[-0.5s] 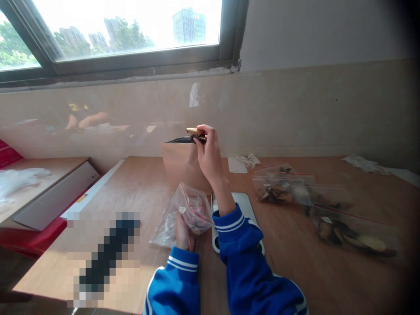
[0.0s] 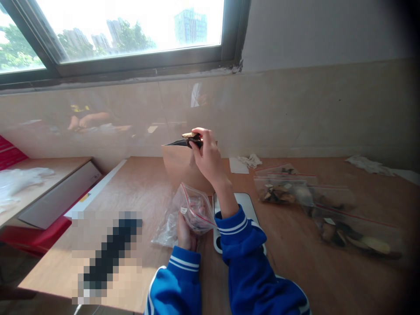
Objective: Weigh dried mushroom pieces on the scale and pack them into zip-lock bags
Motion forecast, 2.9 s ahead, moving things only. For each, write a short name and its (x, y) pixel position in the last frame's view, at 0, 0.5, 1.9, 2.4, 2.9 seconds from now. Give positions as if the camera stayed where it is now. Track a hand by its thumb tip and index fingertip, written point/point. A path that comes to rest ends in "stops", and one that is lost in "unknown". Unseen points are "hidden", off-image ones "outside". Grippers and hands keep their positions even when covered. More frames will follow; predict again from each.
right hand: (193, 142)/(191, 134) (189, 147)/(187, 140) (202, 224)/(199, 225) (199, 222)/(196, 219) (201, 222)/(200, 224)

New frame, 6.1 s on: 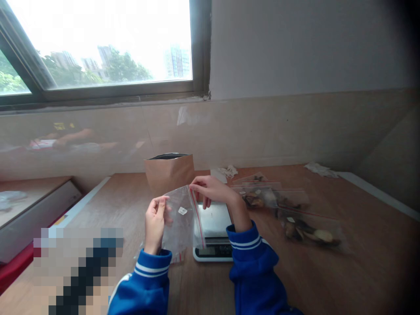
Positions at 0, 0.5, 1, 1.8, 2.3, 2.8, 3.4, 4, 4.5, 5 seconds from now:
clear zip-lock bag with red seal: (181, 219) (165, 232) (164, 235) (147, 246) stops
clear zip-lock bag with red seal: (249, 196) (249, 195) (253, 197) (164, 222) (172, 229) (177, 208) (165, 228) (174, 222) (170, 215) (176, 219)
left hand: (166, 197)/(167, 199) (157, 212)/(140, 204) (171, 241)/(170, 226) (165, 217)/(176, 214) (166, 213)/(174, 222) (153, 224)/(152, 246) (156, 226)/(176, 209) unknown
right hand: (190, 185)/(190, 193) (243, 183)/(245, 179) (255, 186)/(253, 187) (167, 220)/(162, 230) (164, 221)/(178, 227) (196, 188)/(204, 193) (178, 204)/(186, 211) (179, 219)/(169, 213) (176, 229)/(173, 220) (174, 234)/(173, 219)

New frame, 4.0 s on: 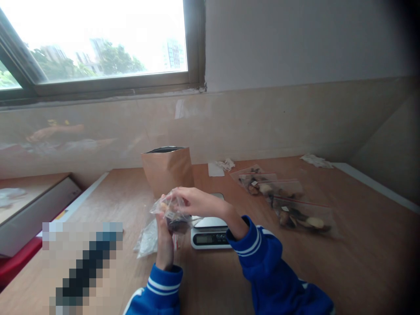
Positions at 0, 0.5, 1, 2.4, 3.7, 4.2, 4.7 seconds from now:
tan and dark dried mushroom pieces: hidden hidden (174, 212) (157, 145) hidden hidden hidden
dark dried mushroom piece: hidden hidden hidden hidden (195, 197) (189, 186) (171, 155)
right hand: (176, 209)/(166, 204) (174, 219)/(171, 212) (172, 225)/(171, 211) (161, 147)/(154, 145) (180, 162)/(176, 162) (192, 191)/(187, 187) (177, 158)/(171, 154)

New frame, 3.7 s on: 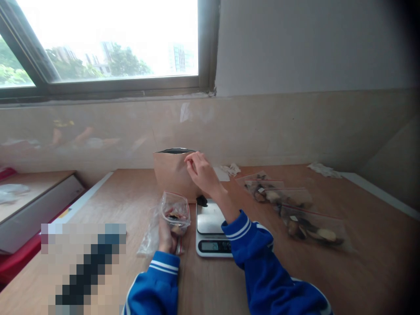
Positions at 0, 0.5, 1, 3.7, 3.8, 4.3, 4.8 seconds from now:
dark dried mushroom piece: (202, 201) (196, 189) (181, 157) hidden hidden hidden hidden
dark brown dried mushroom pieces: hidden hidden hidden (174, 215) (175, 215) (183, 153) (179, 162)
right hand: (188, 164)/(184, 165) (198, 194)/(193, 190) (185, 161)/(179, 156) (174, 223)/(171, 223) (174, 220)/(171, 221) (187, 158)/(182, 155) (179, 161)/(174, 158)

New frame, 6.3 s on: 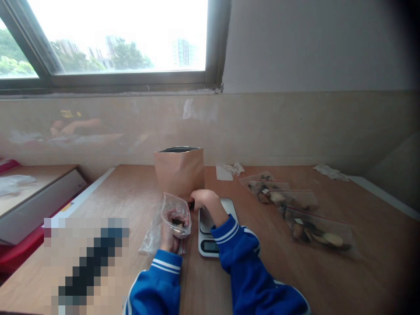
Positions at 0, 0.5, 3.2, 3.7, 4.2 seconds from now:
brown dried mushroom piece: hidden hidden (173, 225) (170, 202) (190, 149)
right hand: (197, 210)/(193, 207) (189, 203)/(189, 205) (179, 243)/(178, 235) (165, 217)/(165, 208) (189, 152)/(190, 147)

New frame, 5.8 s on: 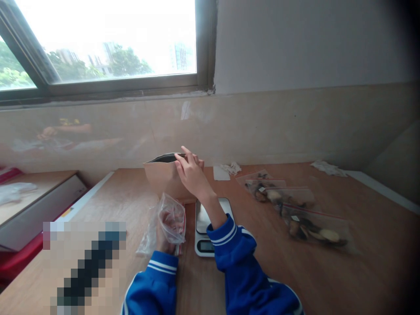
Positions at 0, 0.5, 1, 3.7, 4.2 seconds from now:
clear zip-lock bag with red seal: hidden (177, 219) (185, 198) (170, 230) (159, 238)
zip-lock bag of dried mushrooms: (317, 229) (317, 229) (317, 229) (306, 218) (180, 208)
brown kraft paper pouch: (171, 179) (173, 171) (173, 171) hidden hidden
right hand: (177, 163)/(174, 157) (172, 198)/(179, 201) (195, 172)/(195, 180) (308, 205)/(306, 207) (189, 199)/(186, 199)

